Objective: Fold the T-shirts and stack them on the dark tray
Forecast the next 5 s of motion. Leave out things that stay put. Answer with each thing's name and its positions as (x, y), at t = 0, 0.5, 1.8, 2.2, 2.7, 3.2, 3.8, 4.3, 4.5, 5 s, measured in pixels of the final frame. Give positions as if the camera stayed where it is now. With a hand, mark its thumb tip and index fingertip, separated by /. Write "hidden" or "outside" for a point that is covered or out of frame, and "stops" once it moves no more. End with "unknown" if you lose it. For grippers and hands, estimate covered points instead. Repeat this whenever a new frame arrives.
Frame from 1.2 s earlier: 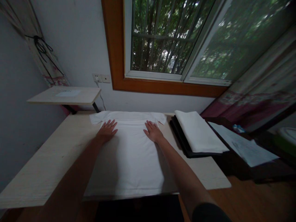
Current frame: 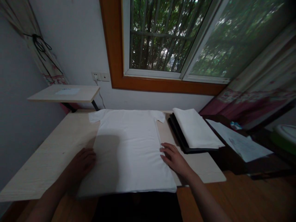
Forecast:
white T-shirt: (127, 147) (127, 147) (128, 147) (128, 146) (128, 146) (129, 145) (129, 140) (129, 137) (129, 137) (127, 139)
left hand: (94, 162)/(97, 158) (93, 161)/(91, 165) (102, 146)/(102, 137) (125, 138)/(125, 130) (109, 136)/(108, 129) (113, 134)/(114, 127) (116, 127)/(116, 121) (116, 124)/(116, 118) (113, 125)/(113, 118) (110, 132)/(111, 126)
right hand: (163, 155)/(161, 152) (163, 154)/(163, 157) (156, 139)/(156, 132) (130, 137)/(132, 130) (148, 135)/(150, 128) (147, 134)/(148, 127) unknown

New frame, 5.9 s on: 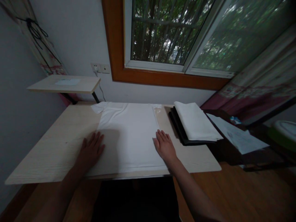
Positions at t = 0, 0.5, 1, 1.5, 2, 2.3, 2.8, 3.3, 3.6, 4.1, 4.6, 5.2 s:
white T-shirt: (128, 134) (129, 133) (129, 136) (129, 140) (128, 144) (128, 143) (128, 143) (128, 144) (128, 147) (127, 153) (126, 152) (126, 150)
left hand: (103, 146)/(104, 136) (119, 130)/(119, 124) (116, 133)/(116, 126) (115, 144)/(115, 134) (114, 156)/(114, 144) (115, 149)/(117, 138) (125, 129)/(126, 122) (110, 127)/(110, 121) (110, 133)/(110, 126) (107, 146)/(108, 136) (118, 128)/(117, 121) (113, 122)/(111, 115)
right hand: (155, 139)/(155, 132) (147, 128)/(148, 121) (147, 131)/(149, 125) (149, 141)/(150, 133) (150, 152)/(152, 142) (148, 146)/(149, 136) (133, 131)/(133, 124) (151, 128)/(152, 122) (151, 133)/(152, 126) (151, 145)/(153, 136) (136, 132)/(137, 124) (152, 120)/(150, 115)

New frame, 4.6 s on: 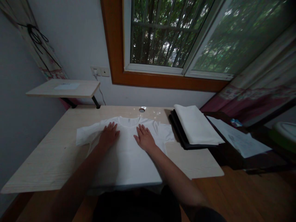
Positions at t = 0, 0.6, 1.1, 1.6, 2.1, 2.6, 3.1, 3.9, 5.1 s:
white T-shirt: (126, 157) (126, 155) (123, 154) (121, 154) stops
left hand: (118, 132)/(117, 125) (112, 125)/(111, 119) (109, 125)/(109, 118) (137, 137)/(140, 132) (154, 148)/(158, 142) (142, 124)/(143, 125) (141, 134)/(142, 125) (134, 131)/(136, 126) (137, 133)/(140, 130)
right hand: (135, 136)/(137, 128) (152, 123)/(150, 119) (163, 127)/(165, 123) (163, 128)/(166, 125) (167, 124)/(170, 118) (153, 129)/(150, 122) (157, 142)/(155, 136) (156, 143)/(152, 139) (145, 144)/(145, 144)

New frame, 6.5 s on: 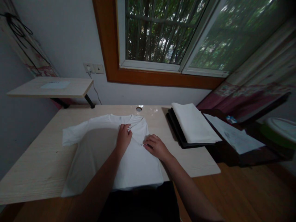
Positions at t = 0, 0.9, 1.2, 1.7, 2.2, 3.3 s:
white T-shirt: (116, 155) (116, 156) (116, 155) (116, 155) (116, 156) (123, 161)
left hand: (129, 131)/(131, 126) (134, 133)/(136, 125) (135, 132)/(135, 124) (135, 132)/(135, 124) (128, 128)/(129, 122) (111, 141)/(109, 132)
right hand: (144, 146)/(144, 145) (138, 134)/(139, 126) (137, 128)/(140, 121) (141, 127)/(142, 120) (135, 132)/(138, 124) (144, 138)/(146, 128)

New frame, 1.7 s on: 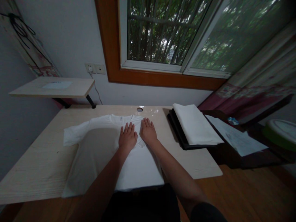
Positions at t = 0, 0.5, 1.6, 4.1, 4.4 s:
white T-shirt: (117, 155) (116, 157) (124, 161) (122, 157) (122, 157)
left hand: (135, 133)/(136, 125) (129, 129)/(130, 123) (112, 142)/(110, 133) (74, 133)/(70, 136) unknown
right hand: (142, 128)/(143, 120) (136, 132)/(139, 125) (145, 139)/(146, 129) (140, 127)/(143, 120) unknown

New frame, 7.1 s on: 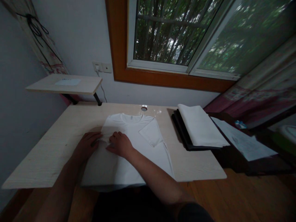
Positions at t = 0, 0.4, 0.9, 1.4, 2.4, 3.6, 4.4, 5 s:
white T-shirt: (128, 154) (128, 154) (128, 154) (128, 154) (128, 153) (128, 154) (130, 151) (134, 145)
left hand: (98, 142)/(103, 135) (98, 142)/(103, 135) (97, 143)/(104, 137) (97, 143)/(104, 136) (97, 143)/(104, 136) (106, 135)/(108, 125) (120, 127)/(118, 119) (122, 120)/(120, 113)
right hand: (107, 149)/(111, 142) (109, 144)/(109, 143) (114, 143)/(112, 140) (123, 132)/(122, 127) (110, 147)/(111, 144) (150, 131)/(150, 124) (148, 127)/(150, 120) (148, 119)/(150, 113)

